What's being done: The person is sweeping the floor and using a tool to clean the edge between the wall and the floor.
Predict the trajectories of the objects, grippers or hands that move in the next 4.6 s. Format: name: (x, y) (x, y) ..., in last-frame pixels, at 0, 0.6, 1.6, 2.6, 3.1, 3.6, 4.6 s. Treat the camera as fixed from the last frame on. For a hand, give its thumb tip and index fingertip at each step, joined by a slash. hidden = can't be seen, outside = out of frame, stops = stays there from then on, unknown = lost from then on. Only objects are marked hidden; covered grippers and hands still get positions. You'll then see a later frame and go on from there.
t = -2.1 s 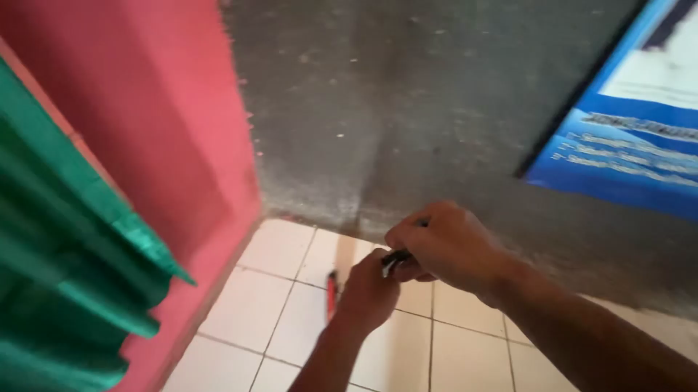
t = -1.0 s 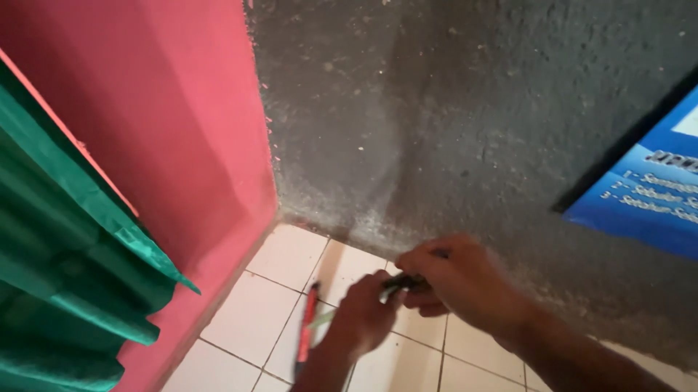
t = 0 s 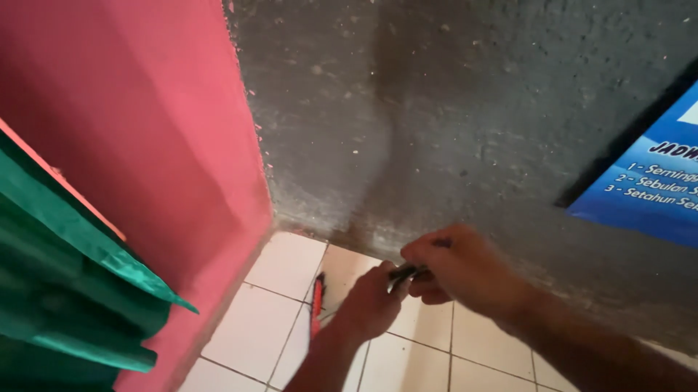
broom with red head and green handle: (322, 307) (197, 316) (171, 310) (174, 294) (163, 311) (158, 292) (176, 267)
left hand: (407, 281)/(396, 285) (274, 320)/(270, 317) (251, 319)/(248, 316) (258, 292)/(258, 291) (243, 313)/(247, 315) (257, 284)/(254, 286) (264, 268)/(264, 269)
right hand: (409, 245)/(404, 261) (239, 284)/(243, 306) (195, 287)/(206, 305) (201, 264)/(206, 275) (196, 293)/(195, 308) (191, 248)/(197, 264) (214, 226)/(222, 240)

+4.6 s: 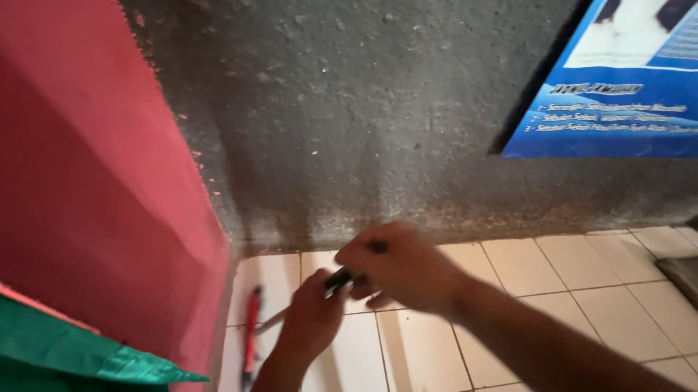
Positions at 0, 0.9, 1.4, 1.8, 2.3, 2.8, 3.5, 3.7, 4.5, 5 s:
broom with red head and green handle: (276, 319) (273, 294) (273, 316) (253, 278) (295, 253) (280, 219) (304, 207) (257, 192) (234, 175) (272, 210)
left hand: (345, 284)/(338, 286) (348, 269)/(343, 265) (339, 297)/(332, 301) (317, 246)/(322, 236) (353, 242)/(347, 245) (332, 217)/(332, 213) (362, 191)/(353, 199) (321, 179)/(311, 184) (313, 181)/(308, 183) (329, 225)/(321, 224)
right hand: (344, 254)/(341, 267) (327, 241)/(327, 255) (330, 277)/(327, 286) (310, 211)/(303, 221) (342, 207)/(346, 224) (329, 179)/(322, 190) (351, 149)/(348, 159) (304, 135)/(303, 147) (293, 113)/(299, 131) (314, 176)/(314, 189)

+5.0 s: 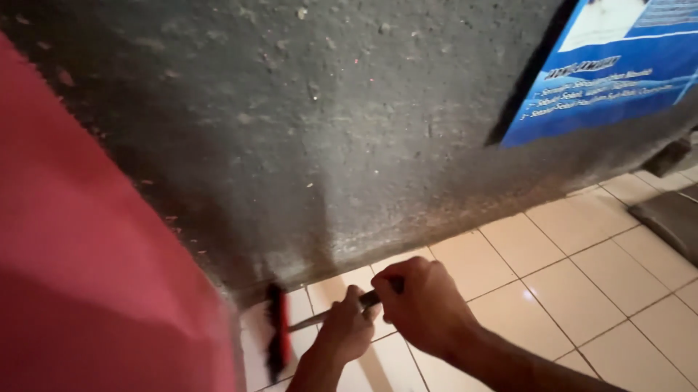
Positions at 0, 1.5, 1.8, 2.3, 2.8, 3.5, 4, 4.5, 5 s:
broom with red head and green handle: (313, 320) (292, 312) (334, 314) (296, 314) (374, 300) (338, 314) (428, 264) (408, 293) (428, 276)
left hand: (377, 307)/(363, 303) (347, 289)/(338, 283) (389, 299)/(380, 291) (368, 280)/(357, 274) (423, 280)/(413, 275) (383, 285)/(378, 281) (468, 243)/(459, 236) (445, 272)/(431, 269) (475, 247)/(460, 248)
right hand: (376, 283)/(375, 296) (362, 267)/(359, 276) (407, 265)/(409, 285) (376, 243)/(373, 252) (446, 243)/(446, 260) (411, 259)/(412, 274) (498, 205)/(494, 222) (491, 233)/(484, 244) (509, 208)/(504, 224)

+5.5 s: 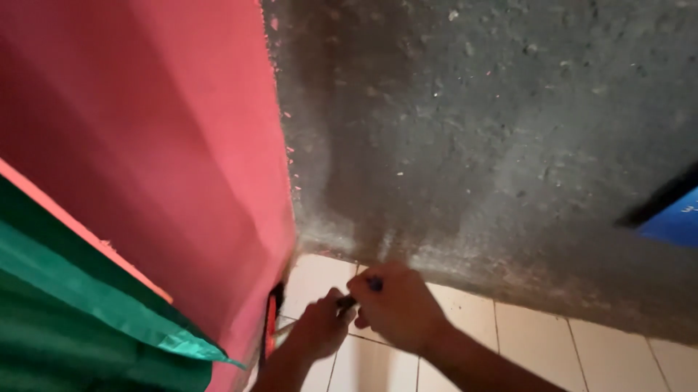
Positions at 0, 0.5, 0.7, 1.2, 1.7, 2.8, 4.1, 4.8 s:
broom with red head and green handle: (286, 329) (357, 335) (344, 324) (364, 352) (548, 355) outside outside outside
left hand: (353, 307)/(342, 303) (435, 320)/(424, 316) (430, 305)/(420, 284) (424, 353)/(411, 346) (613, 334)/(585, 325) (571, 361)/(545, 342) outside outside
right hand: (354, 281)/(352, 297) (451, 290)/(448, 306) (455, 267)/(445, 282) (462, 340)/(452, 353) (686, 308)/(680, 326) (643, 364)/(628, 375) outside outside

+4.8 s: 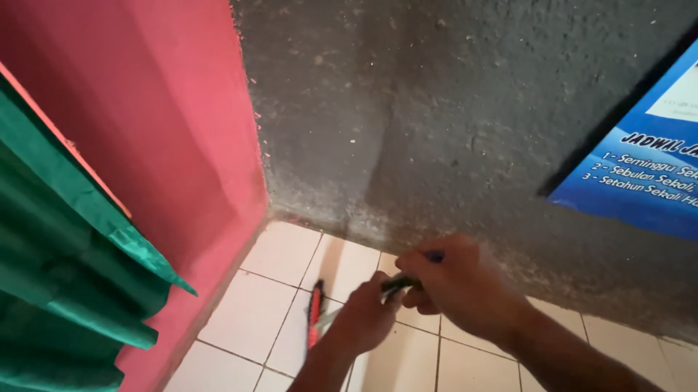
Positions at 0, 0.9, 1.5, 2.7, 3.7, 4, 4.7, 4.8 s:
broom with red head and green handle: (329, 318) (399, 355) (402, 349) (529, 365) (548, 368) (587, 361) (559, 382) (590, 384)
left hand: (400, 294)/(391, 291) (471, 330)/(454, 328) (442, 329)/(425, 326) (575, 356)/(549, 349) (604, 369)/(578, 362) (662, 353)/(628, 347) (616, 381)/(587, 371) (648, 382)/(612, 368)
right hand: (400, 256)/(401, 276) (487, 298)/(487, 316) (501, 308)/(488, 319) (658, 326)/(654, 344) (696, 342)/(686, 362) outside outside outside

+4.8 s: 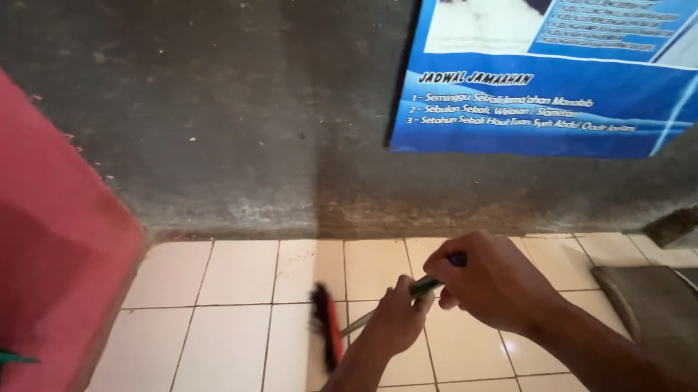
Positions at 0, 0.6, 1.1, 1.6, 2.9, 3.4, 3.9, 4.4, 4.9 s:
broom with red head and green handle: (361, 321) (269, 340) (350, 312) (265, 335) (251, 343) (341, 294) (270, 334) (358, 300) (239, 297)
left hand: (428, 295)/(408, 291) (350, 305)/(334, 305) (433, 285)/(419, 288) (339, 286)/(325, 286) (313, 305)/(301, 306) (398, 268)/(392, 271) (343, 291)/(331, 291) (426, 265)/(415, 268) (317, 249)/(308, 249)
right hand: (426, 263)/(433, 278) (359, 273)/(353, 281) (428, 258)/(441, 280) (335, 250)/(341, 262) (315, 278)/(316, 288) (388, 244)/(400, 263) (346, 260)/(348, 267) (417, 228)/(427, 246) (300, 203)/(304, 216)

